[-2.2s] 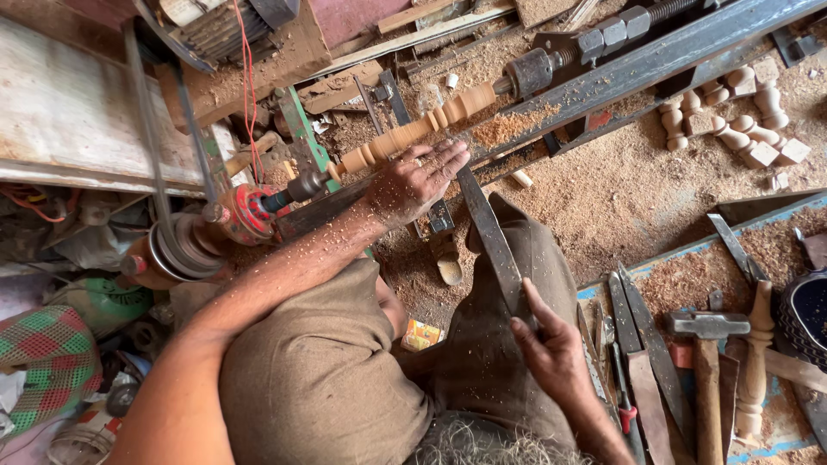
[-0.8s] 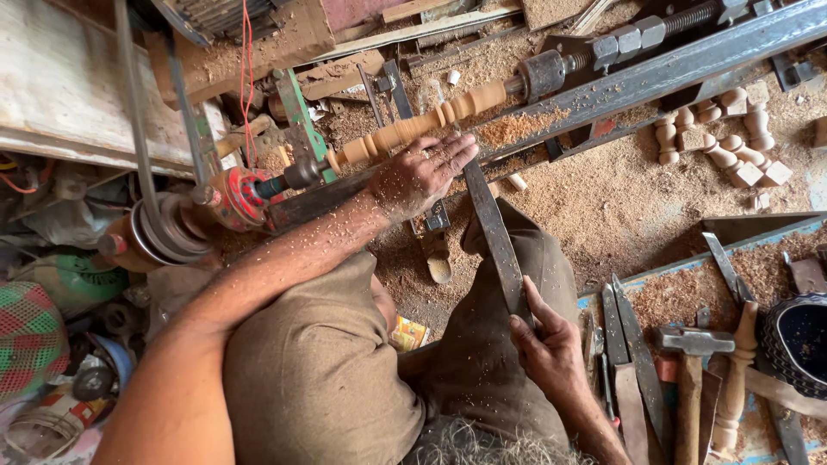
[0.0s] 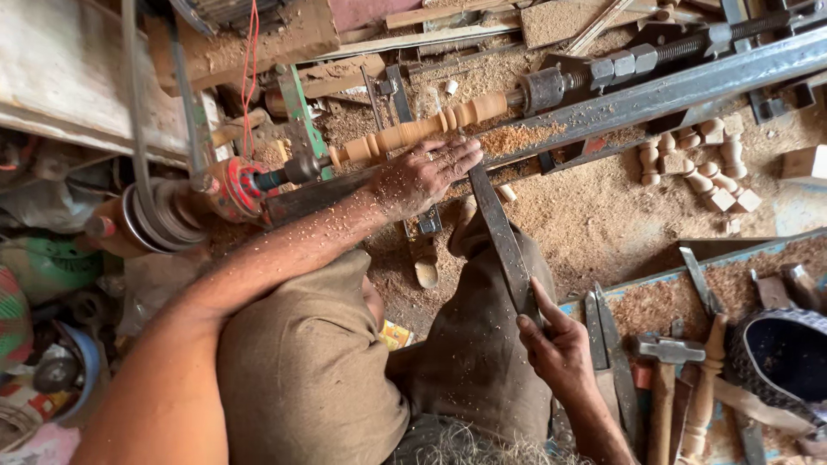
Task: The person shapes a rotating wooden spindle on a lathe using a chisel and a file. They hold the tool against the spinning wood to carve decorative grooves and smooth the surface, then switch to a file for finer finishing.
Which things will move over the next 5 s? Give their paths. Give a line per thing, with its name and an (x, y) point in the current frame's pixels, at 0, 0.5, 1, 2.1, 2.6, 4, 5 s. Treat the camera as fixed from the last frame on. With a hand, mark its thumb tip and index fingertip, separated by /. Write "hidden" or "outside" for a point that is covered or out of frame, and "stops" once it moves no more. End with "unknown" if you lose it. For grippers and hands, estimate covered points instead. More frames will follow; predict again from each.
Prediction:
long flat steel chisel: (503, 240) (513, 235) (539, 221) (517, 231) (524, 226) (509, 231) (510, 229)
left hand: (446, 176)/(479, 152) (450, 179)/(480, 152) (455, 186)/(482, 149) (460, 174)/(486, 150) (462, 171)/(490, 147) (463, 181)/(477, 160) (468, 151)/(503, 134)
right hand: (520, 321)/(532, 281) (544, 316)/(550, 275) (594, 297)/(586, 256) (551, 316)/(553, 277) (564, 308)/(565, 268) (536, 319)/(541, 280) (514, 317)/(523, 279)

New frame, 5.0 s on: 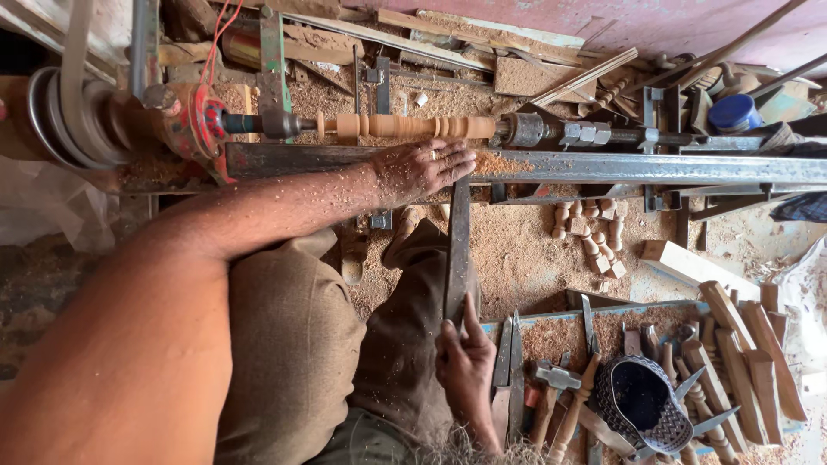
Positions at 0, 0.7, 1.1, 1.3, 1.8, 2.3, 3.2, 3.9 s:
long flat steel chisel: (459, 245) (465, 250) (499, 248) (513, 242) (463, 247) (501, 247) (464, 244) (529, 231)
left hand: (439, 164)/(474, 159) (437, 177)/(486, 166) (438, 162)/(485, 155) (446, 161)/(491, 152) (444, 168)/(496, 164) stops
right hand: (444, 327)/(459, 294) (448, 324)/(470, 292) (513, 320)/(518, 287) (534, 312)/(532, 280) (442, 322)/(463, 291) (512, 318)/(516, 286) (443, 313)/(465, 284) (567, 294)/(558, 267)

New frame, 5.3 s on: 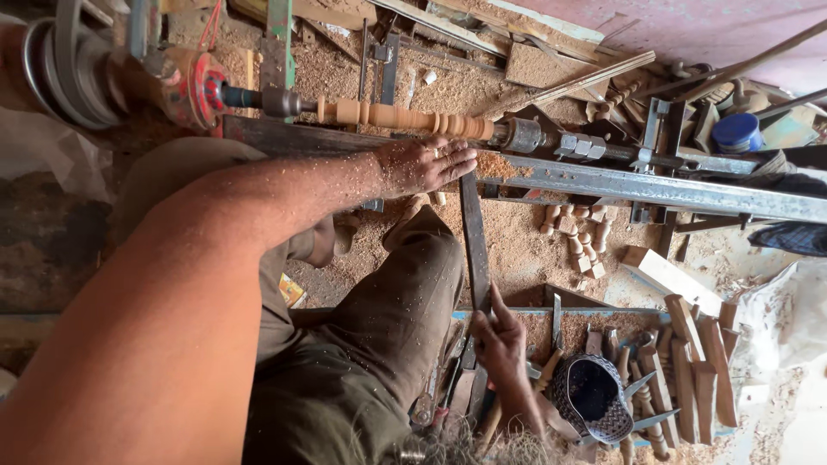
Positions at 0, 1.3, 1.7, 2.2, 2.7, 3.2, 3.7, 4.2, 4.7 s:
long flat steel chisel: (474, 240) (438, 240) (475, 236) (446, 237) (461, 241) (451, 239) (481, 234) (435, 236) (448, 238)
right hand: (479, 317)/(489, 287) (410, 311)/(431, 285) (473, 315)/(479, 288) (422, 309)/(443, 282) (452, 314)/(465, 285) (436, 311)/(453, 283) (495, 305)/(498, 277) (405, 301)/(431, 275) (424, 306)/(444, 279)

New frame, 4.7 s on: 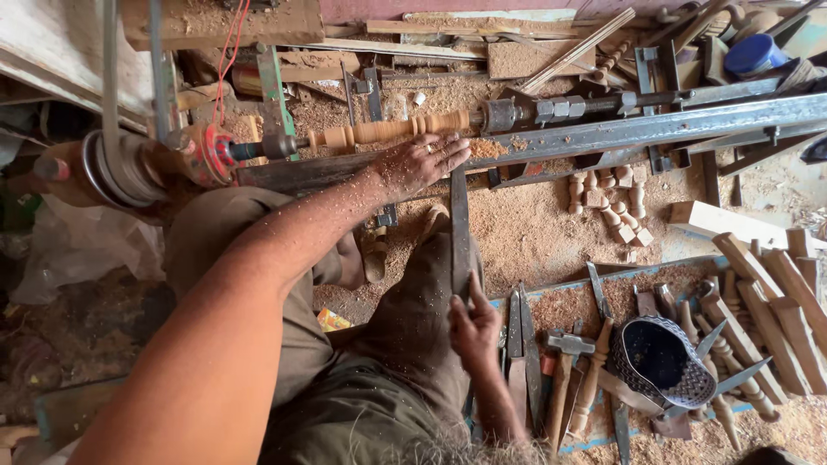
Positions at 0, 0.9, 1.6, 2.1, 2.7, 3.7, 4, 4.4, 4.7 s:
long flat steel chisel: (460, 230) (440, 229) (460, 230) (431, 233) (480, 224) (438, 232) (477, 218) (449, 230) (432, 230)
left hand: (436, 154)/(474, 148) (427, 154)/(464, 147) (423, 154)/(462, 144) (427, 157)/(464, 149) (426, 156)/(465, 147) (420, 161)/(458, 144) (424, 153)/(465, 143) stops
right hand: (454, 300)/(468, 271) (421, 300)/(444, 271) (464, 303)/(477, 271) (412, 298)/(437, 268) (496, 292)/(498, 260) (427, 300)/(447, 268) (498, 290)/(498, 261) (447, 300)/(462, 270) (412, 297)/(437, 268)

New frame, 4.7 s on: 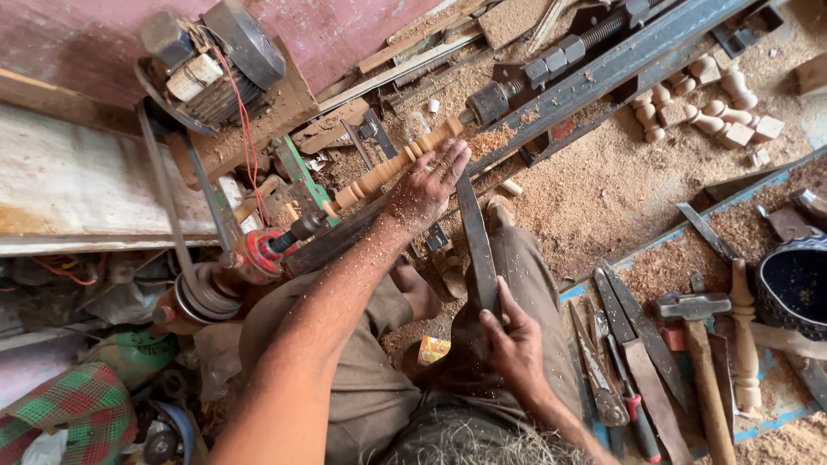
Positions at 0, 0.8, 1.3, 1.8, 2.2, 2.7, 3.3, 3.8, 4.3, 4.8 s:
long flat steel chisel: (477, 242) (545, 198) (504, 233) (551, 193) (549, 193) (542, 199) (532, 208) (519, 217) (550, 189) (515, 225)
left hand: (445, 173)/(473, 143) (462, 167)/(492, 141) (452, 163)/(491, 134) (461, 159)/(492, 135) (463, 151)/(493, 127) (465, 154)/(491, 133) (468, 151)/(488, 129) (462, 158)/(487, 135) (457, 158)/(484, 134) (455, 153)/(500, 131)
right hand: (485, 315)/(500, 276) (611, 253)/(597, 221) (518, 306)/(528, 265) (625, 245)/(609, 218) (622, 246)/(606, 219) (607, 252)/(589, 225) (591, 271)/(581, 237) (560, 287)/(553, 255) (621, 230)/(603, 202) (536, 297)/(544, 258)

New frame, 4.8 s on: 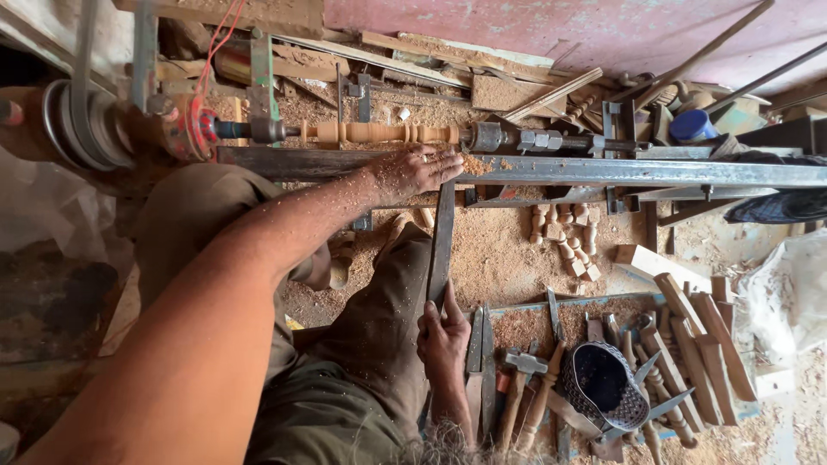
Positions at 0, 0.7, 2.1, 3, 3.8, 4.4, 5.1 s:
long flat steel chisel: (442, 240) (455, 241) (459, 239) (446, 240) (468, 235) (463, 237) (480, 233)
left hand: (429, 157)/(474, 162) (430, 162)/(474, 162) (435, 157)/(477, 157) (441, 166)/(461, 145) (444, 166)/(459, 150) (427, 159)/(462, 145) (428, 162)/(473, 157)
right hand: (427, 305)/(446, 279) (451, 308)/(461, 281) (461, 307)/(467, 282) (433, 307)/(452, 281) (476, 309)/(482, 282) (465, 309)/(470, 283) (504, 311)/(506, 281)

